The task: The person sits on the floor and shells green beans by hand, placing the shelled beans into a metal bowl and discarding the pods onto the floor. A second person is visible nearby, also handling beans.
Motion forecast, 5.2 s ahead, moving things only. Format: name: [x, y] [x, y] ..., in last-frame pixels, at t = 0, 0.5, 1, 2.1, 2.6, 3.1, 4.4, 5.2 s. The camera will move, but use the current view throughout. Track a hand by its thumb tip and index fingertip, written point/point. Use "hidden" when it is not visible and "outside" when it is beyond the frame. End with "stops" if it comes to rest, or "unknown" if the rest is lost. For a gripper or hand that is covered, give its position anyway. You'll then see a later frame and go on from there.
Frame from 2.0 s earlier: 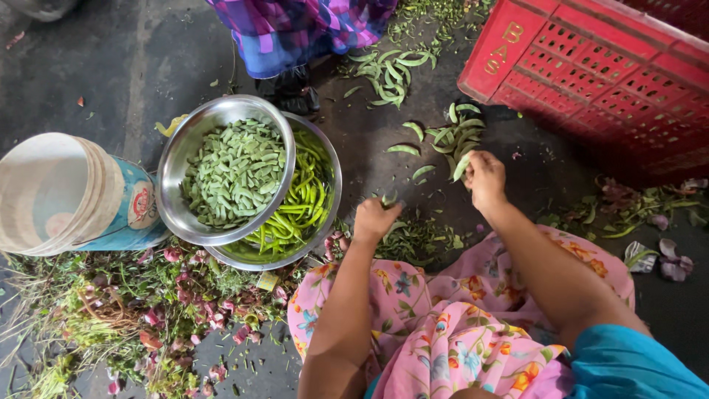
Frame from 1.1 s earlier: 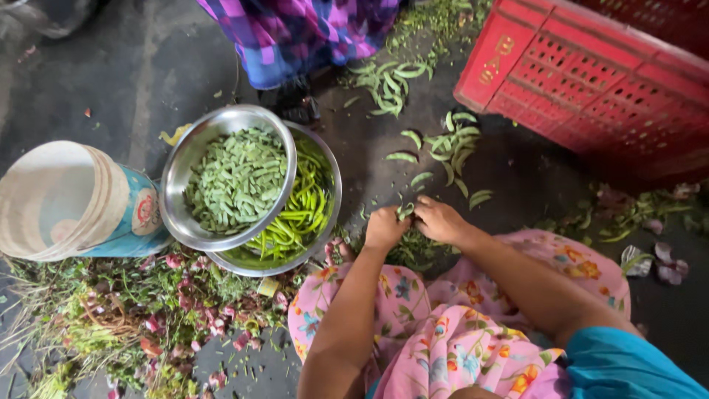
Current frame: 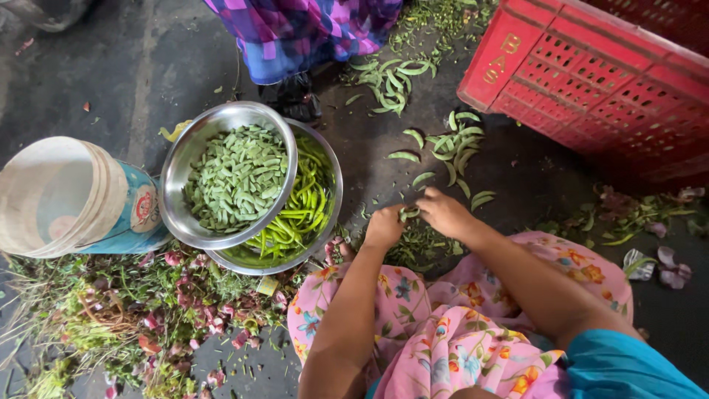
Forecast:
flat green bean pod: [409, 213] [398, 204] [398, 202] [403, 204] [404, 218] [399, 206] [403, 217] [407, 202]
left hand: [405, 218]/[406, 210] [406, 205]/[412, 206] [403, 197]/[409, 202] [399, 209]/[404, 201] [400, 215]/[406, 206] [405, 211]/[408, 208] [401, 218]/[404, 208] [406, 203]/[410, 203]
right hand: [423, 214]/[422, 208] [421, 201]/[423, 202] [417, 196]/[414, 202] [418, 205]/[424, 196] [419, 219]/[423, 217] [414, 214]/[420, 213] [418, 215]/[422, 212] [426, 196]/[427, 193]

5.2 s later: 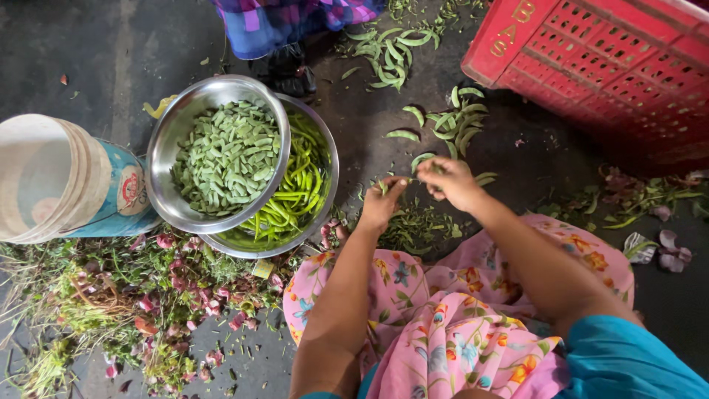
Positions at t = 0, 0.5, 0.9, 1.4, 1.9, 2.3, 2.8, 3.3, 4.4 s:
flat green bean pod: hidden hidden [395, 185] [403, 200] [404, 177] [397, 190] [392, 194] [400, 196] [397, 187]
left hand: [404, 181]/[408, 182] [369, 165]/[371, 163] [394, 176]/[392, 177] [402, 197]/[404, 189] [402, 181]/[408, 177] [405, 186]/[405, 179] [405, 193]/[407, 196] [415, 211]/[415, 207] [405, 189]/[406, 186]
right hand: [426, 174]/[427, 171] [409, 245]/[411, 239] [406, 188]/[405, 174] [417, 196]/[419, 188] [428, 174]/[428, 175] [416, 185]/[415, 180] [417, 185]/[417, 183] [405, 200]/[401, 195] [412, 194]/[419, 193]

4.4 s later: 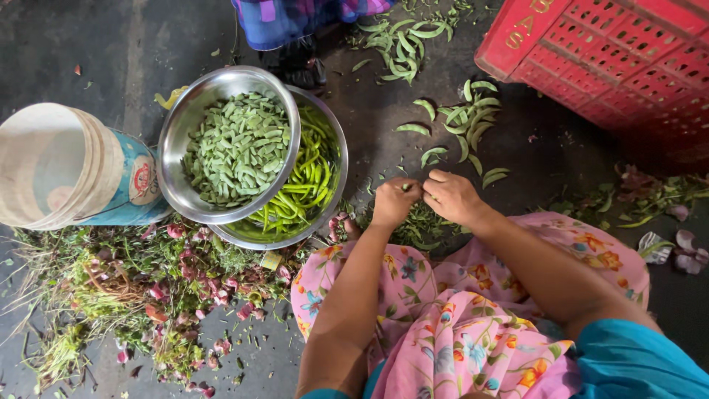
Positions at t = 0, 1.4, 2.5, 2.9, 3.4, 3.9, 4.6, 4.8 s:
flat green bean pod: [409, 187] [405, 184] [414, 180] [395, 171] [413, 190] stops
left hand: [416, 189]/[417, 187] [401, 188]/[405, 186] [415, 183]/[418, 183] [399, 175]/[401, 171] [413, 192]/[414, 187] [411, 188]/[413, 194] [414, 181]/[422, 188] [411, 184]/[418, 186]
right hand: [424, 195]/[431, 193] [416, 189]/[417, 188] [425, 178]/[429, 176] [414, 227]/[420, 221] [424, 187]/[423, 179] [417, 196]/[423, 194] [412, 201]/[409, 197] [423, 183]/[427, 181]

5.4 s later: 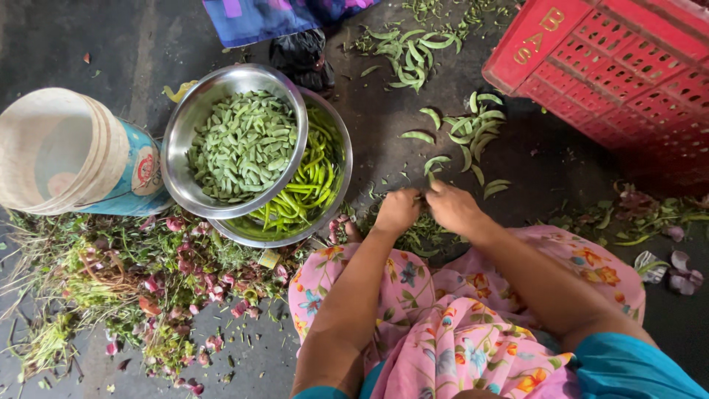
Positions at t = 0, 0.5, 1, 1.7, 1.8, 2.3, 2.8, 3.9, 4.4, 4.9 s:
flat green bean pod: [422, 197] [429, 196] [435, 194] [426, 197] [424, 200] [422, 203] [483, 185] hidden [451, 205] hidden
left hand: [419, 200]/[418, 197] [406, 199]/[401, 199] [426, 198]/[431, 189] [425, 202]/[424, 197] [425, 206]/[421, 203] [425, 207]/[422, 208] [420, 198]/[426, 199] [420, 208]/[422, 203] [427, 208]/[429, 210] [416, 191]/[422, 194]
right hand: [433, 203]/[433, 199] [446, 170]/[448, 171] [445, 179]/[444, 183] [437, 200]/[440, 198] [436, 206]/[439, 203] [434, 211]/[443, 210] [474, 173]/[474, 173] [436, 211]/[433, 196] [432, 208]/[435, 203] [407, 179]/[403, 174]

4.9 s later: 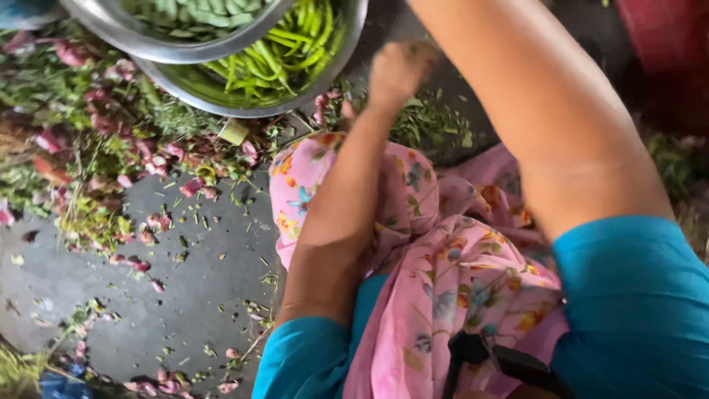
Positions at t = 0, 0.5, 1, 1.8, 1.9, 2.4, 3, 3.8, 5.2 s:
pale green bean pod: hidden hidden hidden hidden hidden [494, 43] [442, 90] hidden [481, 91]
left hand: [429, 52]/[432, 58] [422, 32]/[419, 33] [410, 78]/[409, 76] [410, 85]/[410, 80] [411, 84]/[409, 79] [374, 71]/[382, 67] [434, 96]/[433, 89] [369, 62]/[375, 80] [414, 80]/[419, 80]
right hand: [429, 29]/[426, 20] [412, 97]/[409, 86] [429, 87]/[431, 80] [437, 96]/[440, 91] [431, 94]/[434, 91] [511, 37]/[509, 39] [453, 94]/[456, 87] unknown

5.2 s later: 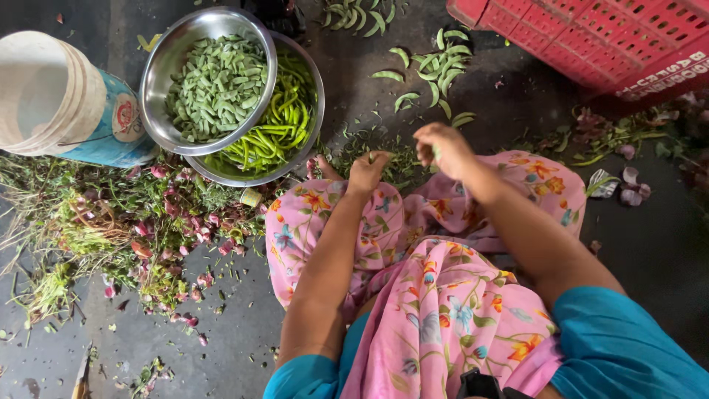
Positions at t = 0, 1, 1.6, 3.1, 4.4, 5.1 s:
pale green bean pod: [434, 153] [391, 149] [397, 163] [399, 155] [437, 134] [467, 126]
left hand: [385, 156]/[391, 156] [379, 151]/[384, 145] [392, 168]/[389, 166] [471, 364]/[506, 357] [289, 393]/[299, 375] outside/[443, 398]
right hand: [424, 138]/[422, 139] [414, 158]/[404, 139] [403, 169]/[404, 163] [398, 150]/[404, 156] [443, 130]/[445, 132] [468, 116]/[468, 123]

